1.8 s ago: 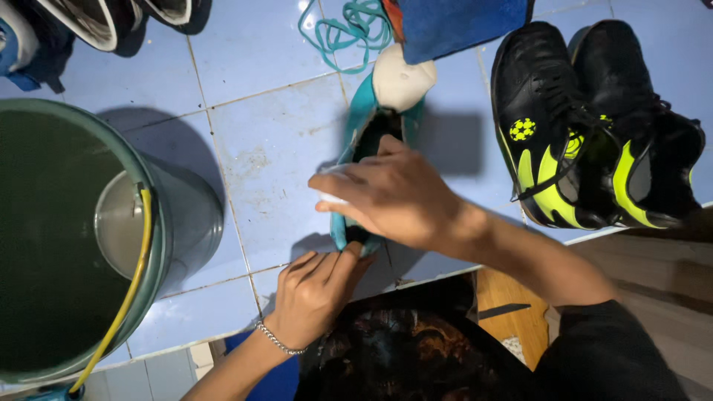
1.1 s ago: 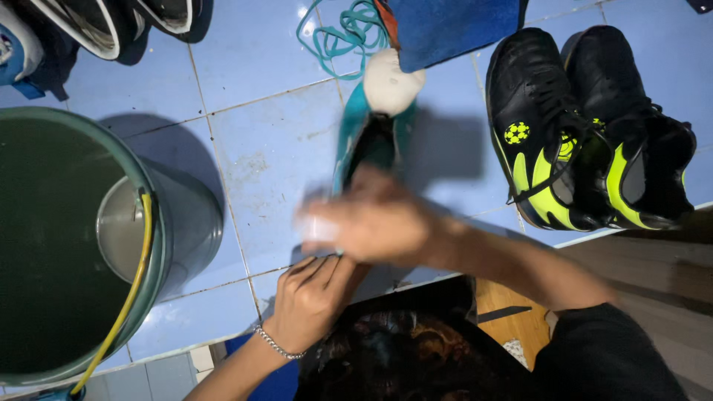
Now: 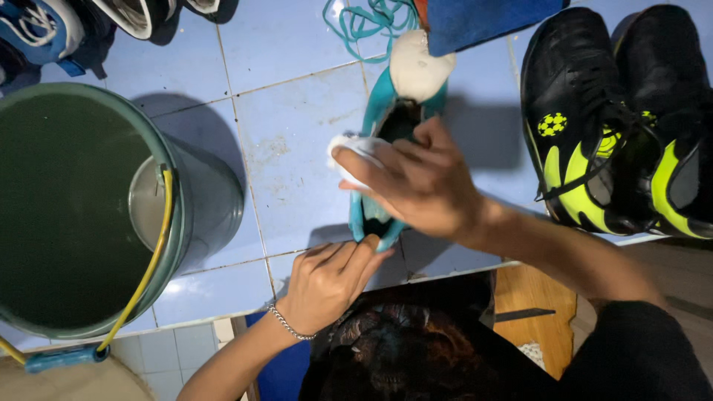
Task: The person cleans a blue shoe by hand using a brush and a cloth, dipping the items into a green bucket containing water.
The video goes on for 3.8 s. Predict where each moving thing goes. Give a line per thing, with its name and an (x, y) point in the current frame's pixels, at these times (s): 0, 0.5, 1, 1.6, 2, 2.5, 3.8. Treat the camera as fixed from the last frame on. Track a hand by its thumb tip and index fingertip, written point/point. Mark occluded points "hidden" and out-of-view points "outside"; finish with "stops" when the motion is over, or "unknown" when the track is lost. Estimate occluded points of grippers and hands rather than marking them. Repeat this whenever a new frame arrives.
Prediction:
teal shoe with white tongue: (396, 134) (394, 138) (394, 142) (401, 146) (405, 149) (395, 147) (392, 131)
white scrub brush: (356, 159) (346, 199) (350, 214) (353, 202) (379, 183) (383, 174) (376, 167)
left hand: (391, 260)/(376, 246) (395, 265)/(380, 251) (394, 269)/(381, 256) (393, 270)/(379, 257) (415, 275)/(317, 203) (407, 252)/(340, 200) (402, 245)/(350, 194)
right hand: (340, 195)/(334, 173) (372, 175)/(340, 174) (339, 218)/(345, 219) (348, 223)/(345, 184) (383, 216)/(376, 145) (387, 211)/(382, 163) (386, 189)/(360, 154)

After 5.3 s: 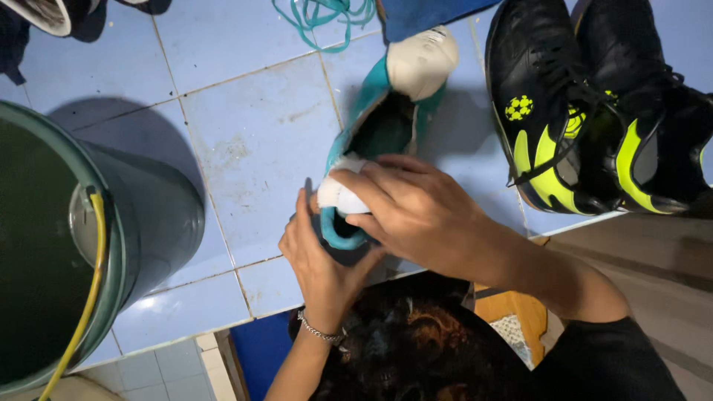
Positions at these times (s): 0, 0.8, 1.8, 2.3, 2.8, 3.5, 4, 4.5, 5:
teal shoe with white tongue: (379, 139) (373, 138) (346, 138) (348, 133) (341, 141) (332, 150) (338, 146) (343, 144) (351, 144)
white scrub brush: (345, 189) (353, 167) (329, 169) (328, 168) (330, 153) (316, 193) (312, 184) (322, 178) (330, 169)
left hand: (387, 253)/(304, 202) (353, 261)/(347, 247) (341, 285)/(351, 272) (326, 282)/(341, 262) (312, 289)/(334, 265) (324, 289)/(337, 275) (320, 284)/(332, 270) (325, 290)/(332, 272) (330, 287)/(334, 272)
right hand: (350, 218)/(341, 176) (353, 197)/(353, 160) (339, 208)/(318, 184) (340, 206)/(320, 186) (345, 199)/(322, 181) (320, 221)/(305, 190) (319, 223)/(306, 193) (320, 220)/(312, 194) (327, 218)/(313, 188)

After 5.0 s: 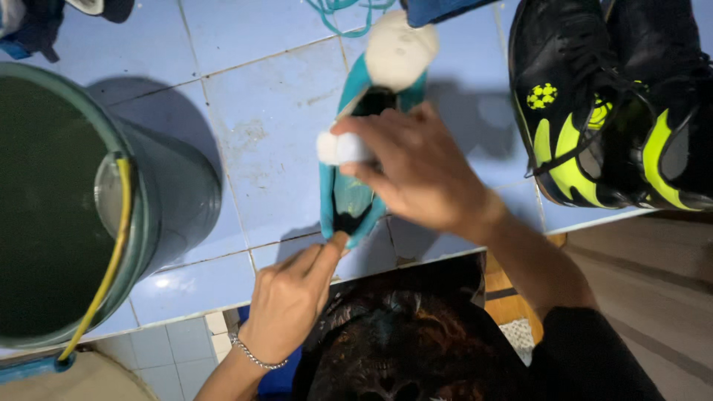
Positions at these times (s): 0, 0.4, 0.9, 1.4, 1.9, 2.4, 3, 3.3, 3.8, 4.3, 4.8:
teal shoe with white tongue: (368, 120) (365, 134) (362, 132) (367, 131) (375, 138) (366, 134) (354, 137) (351, 126) (348, 122) (355, 135) (357, 130)
white scrub brush: (345, 147) (326, 204) (338, 179) (347, 175) (360, 178) (345, 183) (345, 138) (339, 162) (327, 162) (336, 175) (345, 162)
left hand: (340, 267)/(345, 252) (343, 267)/(335, 267) (341, 266)/(346, 250) (334, 267)/(340, 252) (340, 269)/(346, 248) (329, 265)/(334, 247) (329, 267)/(334, 249) (325, 270)/(336, 251) (319, 264)/(325, 243) (319, 271)/(330, 253) (324, 271)/(331, 257)
right hand: (340, 197)/(328, 165) (328, 217)/(317, 193) (344, 207)/(325, 198) (335, 203)/(333, 215) (351, 201)/(342, 206) (347, 213)/(360, 214) (337, 183)/(342, 182) (329, 188)/(328, 201) (326, 190)/(325, 201) (339, 198)/(329, 211) (350, 198)/(332, 196)

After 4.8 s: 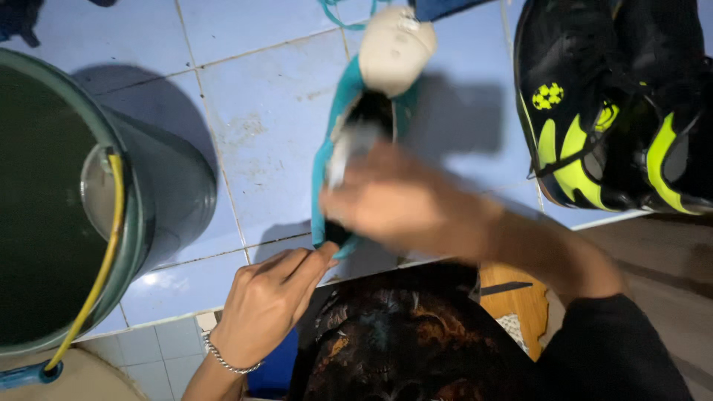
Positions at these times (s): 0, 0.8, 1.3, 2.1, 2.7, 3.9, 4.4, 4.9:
teal shoe with white tongue: (362, 125) (355, 135) (358, 144) (359, 137) (358, 144) (354, 150) (351, 159) (350, 160)
white scrub brush: (351, 158) (358, 158) (351, 145) (344, 175) (336, 127) (343, 210) (337, 226) (327, 227)
left hand: (327, 271)/(335, 256) (315, 270)/(286, 206) (320, 157)/(301, 183) (310, 162)/(291, 198) (319, 175)/(301, 190) (313, 188)/(299, 220) (311, 193)/(296, 222) (307, 195)/(287, 228)
right hand: (355, 196)/(337, 194) (351, 220)/(378, 163) (361, 198)/(362, 172) (356, 220)/(362, 196) (346, 146)/(364, 152) (355, 253)/(344, 244) (345, 264)/(350, 255) (336, 272)/(347, 254)

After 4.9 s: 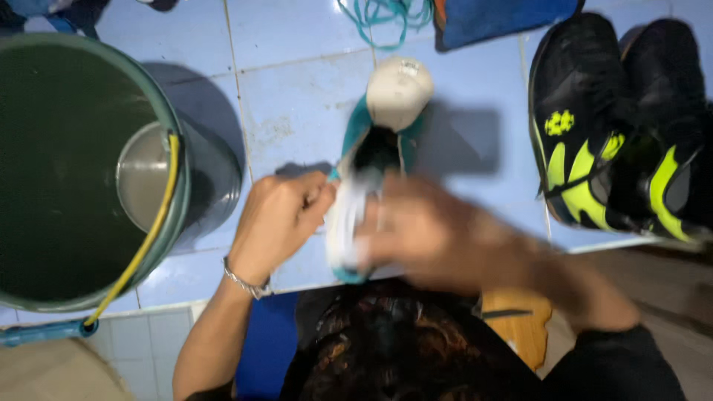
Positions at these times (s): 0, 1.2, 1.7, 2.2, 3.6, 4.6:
white scrub brush: (351, 221) (357, 222) (355, 214) (359, 185) (362, 149) (377, 184)
right hand: (357, 261)/(367, 248) (362, 256)/(377, 241) (359, 252)/(362, 245) (356, 233)/(374, 215) (367, 199)/(374, 195) (424, 200)/(400, 204)

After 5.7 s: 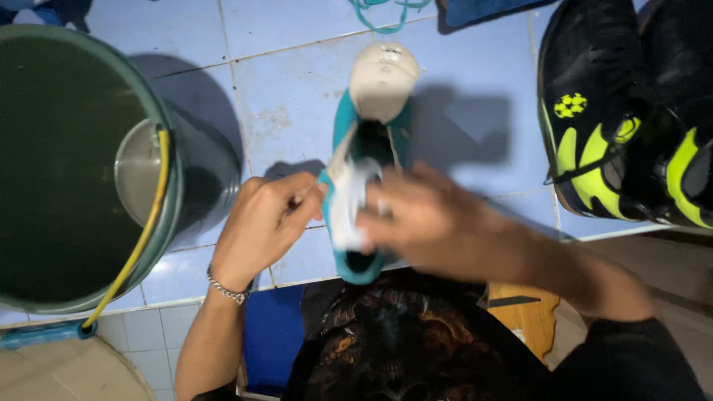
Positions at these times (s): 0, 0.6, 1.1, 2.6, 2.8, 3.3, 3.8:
teal shoe with white tongue: (368, 159) (367, 163) (363, 153) (387, 193) (390, 197) (361, 224) (341, 225)
white scrub brush: (355, 205) (365, 170) (355, 174) (472, 155) (486, 160) (487, 191) (482, 185)
left hand: (325, 194)/(314, 225) (325, 203)/(309, 231) (313, 198)/(310, 215) (306, 191)/(305, 158) (327, 180)/(312, 145) (343, 153)/(354, 121) (352, 153)/(364, 121)
right hand: (358, 239)/(374, 229) (363, 238)/(375, 241) (355, 224)/(362, 224) (504, 185)/(505, 147) (524, 188)/(499, 148) (527, 225)/(496, 216) (518, 216)/(493, 211)

